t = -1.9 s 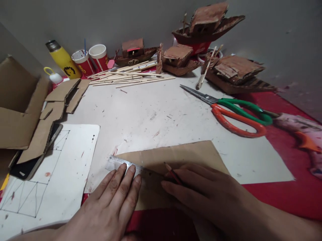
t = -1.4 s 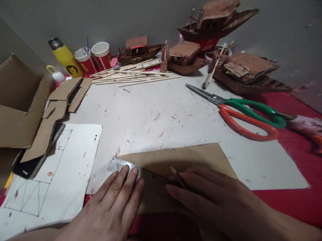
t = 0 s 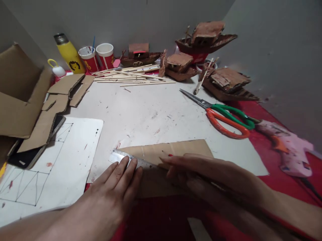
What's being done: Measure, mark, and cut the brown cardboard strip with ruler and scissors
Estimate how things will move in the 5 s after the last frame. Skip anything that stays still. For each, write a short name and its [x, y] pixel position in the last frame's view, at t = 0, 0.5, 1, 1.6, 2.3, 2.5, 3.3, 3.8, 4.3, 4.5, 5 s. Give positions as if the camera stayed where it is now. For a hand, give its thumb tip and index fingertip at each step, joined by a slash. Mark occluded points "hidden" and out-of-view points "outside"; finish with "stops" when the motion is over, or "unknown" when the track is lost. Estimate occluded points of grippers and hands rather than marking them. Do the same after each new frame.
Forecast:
red and black pencil: [221, 187] [160, 138] [154, 130] [163, 115] [158, 119] [159, 121] [159, 122] [157, 121] [156, 128] [155, 131] [147, 138]
left hand: [127, 194]/[141, 171] [138, 193]/[141, 170] [133, 189]/[142, 171] [134, 195]/[141, 173] [135, 195]/[140, 173] [135, 194]/[140, 172] [136, 195]/[140, 172] [137, 196]/[139, 173] [131, 193]/[139, 171] stops
right hand: [179, 175]/[158, 160] [130, 149]/[131, 148] [126, 140]/[131, 142] [136, 123]/[140, 124] [133, 129]/[136, 130] [133, 131]/[135, 132] [133, 134]/[135, 133] [133, 133]/[135, 133] [133, 143]/[134, 142] [133, 145]/[132, 146] [127, 149]/[123, 153]

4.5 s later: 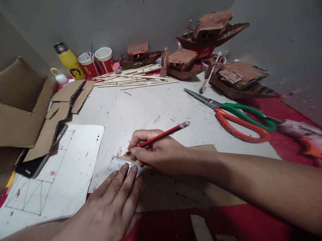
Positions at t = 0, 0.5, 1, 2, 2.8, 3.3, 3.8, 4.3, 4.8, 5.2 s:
red and black pencil: [157, 138] [149, 146] [148, 146] [154, 140] [157, 139] [160, 132] [162, 133] [160, 134] [153, 139] [149, 143]
left hand: [132, 204]/[142, 179] [134, 205]/[142, 180] [134, 205]/[142, 179] [134, 205]/[142, 180] [136, 207]/[143, 180] [132, 211]/[140, 187] [134, 213]/[140, 186] [134, 209]/[140, 184] [134, 206]/[142, 181] [136, 208]/[142, 179]
right hand: [134, 153]/[133, 155] [128, 157]/[124, 162] [129, 157]/[126, 162] [141, 162]/[149, 165] [153, 164]/[156, 168] [150, 159]/[148, 163] [141, 157]/[138, 154] [138, 155]/[135, 154] [133, 157]/[127, 158] [129, 157]/[123, 160]

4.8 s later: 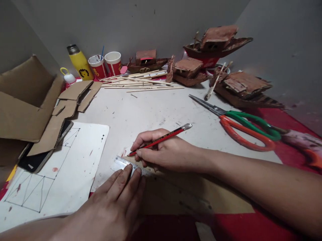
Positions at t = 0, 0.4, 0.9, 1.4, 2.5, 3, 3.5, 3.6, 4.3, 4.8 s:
red and black pencil: [160, 140] [156, 144] [164, 129] [162, 131] [154, 145] [153, 147] [156, 148] [157, 147] [160, 140] [162, 142]
left hand: [137, 208]/[146, 182] [140, 210]/[146, 180] [139, 209]/[145, 181] [146, 210]/[144, 182] [143, 211]/[144, 180] [141, 212]/[145, 180] [142, 211]/[144, 180] [141, 210]/[145, 180] stops
right hand: [139, 156]/[133, 157] [135, 156]/[129, 159] [140, 144]/[137, 143] [143, 149]/[140, 147] [134, 156]/[130, 160] [134, 158]/[129, 161] [137, 162]/[135, 167] [138, 163]/[137, 168] [147, 161]/[156, 164] [156, 165]/[164, 165]

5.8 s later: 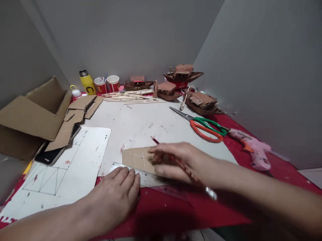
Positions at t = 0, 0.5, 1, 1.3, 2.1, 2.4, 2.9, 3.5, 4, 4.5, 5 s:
clear plastic ruler: [148, 181] [141, 178] [157, 130] [157, 133] [182, 108] [175, 117] [154, 139] [133, 130] [129, 117] [119, 122] [138, 136]
red and black pencil: [182, 167] [176, 198] [202, 156] [192, 146] [236, 137] [226, 139] [186, 149] [182, 140] [137, 208] [198, 213] [204, 180]
brown cardboard strip: [158, 167] [158, 167] [158, 167] [158, 167] [132, 172] [126, 176] [136, 175] [136, 175] [132, 174] [149, 169] [154, 175]
right hand: [156, 169]/[148, 156] [173, 186]/[153, 174] [173, 144]/[170, 133] [172, 142]/[167, 133] [207, 126]/[194, 115] [196, 129]/[185, 120] [169, 140]/[159, 138] [168, 139]/[163, 126] [140, 230]/[128, 219] [200, 219]/[172, 213] [175, 172]/[164, 156]

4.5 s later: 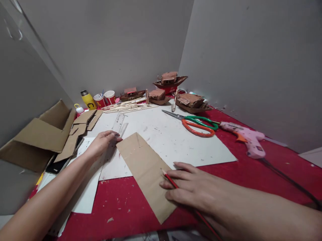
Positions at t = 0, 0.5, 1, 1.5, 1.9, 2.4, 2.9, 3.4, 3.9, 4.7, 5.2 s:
clear plastic ruler: [116, 130] [128, 138] [144, 154] [149, 159] [153, 164] [156, 159] [150, 154] [150, 139] [156, 131] [147, 152] [146, 156]
red and black pencil: [189, 204] [187, 170] [186, 172] [205, 176] [207, 179] [210, 177] [202, 159] [197, 139] [189, 149] [169, 156] hidden
brown cardboard strip: [148, 171] [154, 177] stops
left hand: [119, 134]/[120, 136] [130, 136]/[127, 133] [128, 133]/[126, 138] [124, 137]/[120, 146] [124, 140]/[111, 149] [130, 140]/[131, 144] [129, 143]/[123, 145] [116, 134]/[103, 139] [124, 140]/[124, 139] [133, 167]/[140, 154] [140, 176]/[140, 156]
right hand: [193, 211]/[164, 205] [160, 165]/[154, 154] [154, 167]/[154, 169] [166, 169]/[166, 176] [169, 172]/[169, 179] [172, 170]/[167, 173] [173, 164]/[159, 167] [170, 146]/[160, 149] [162, 144]/[160, 141] [161, 159]/[147, 149] unknown

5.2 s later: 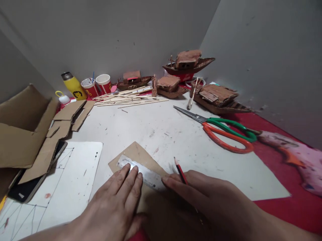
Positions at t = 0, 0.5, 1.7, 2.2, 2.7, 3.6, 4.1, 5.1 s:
red and black pencil: hidden hidden [184, 189] [184, 189] [184, 190] [184, 188] [219, 191] [153, 147]
left hand: [144, 212]/[143, 178] [141, 213]/[140, 176] [145, 217]/[144, 174] [145, 218]/[144, 174] [145, 219]/[144, 175] [145, 219]/[145, 175] [140, 213]/[145, 174] [146, 220]/[145, 175]

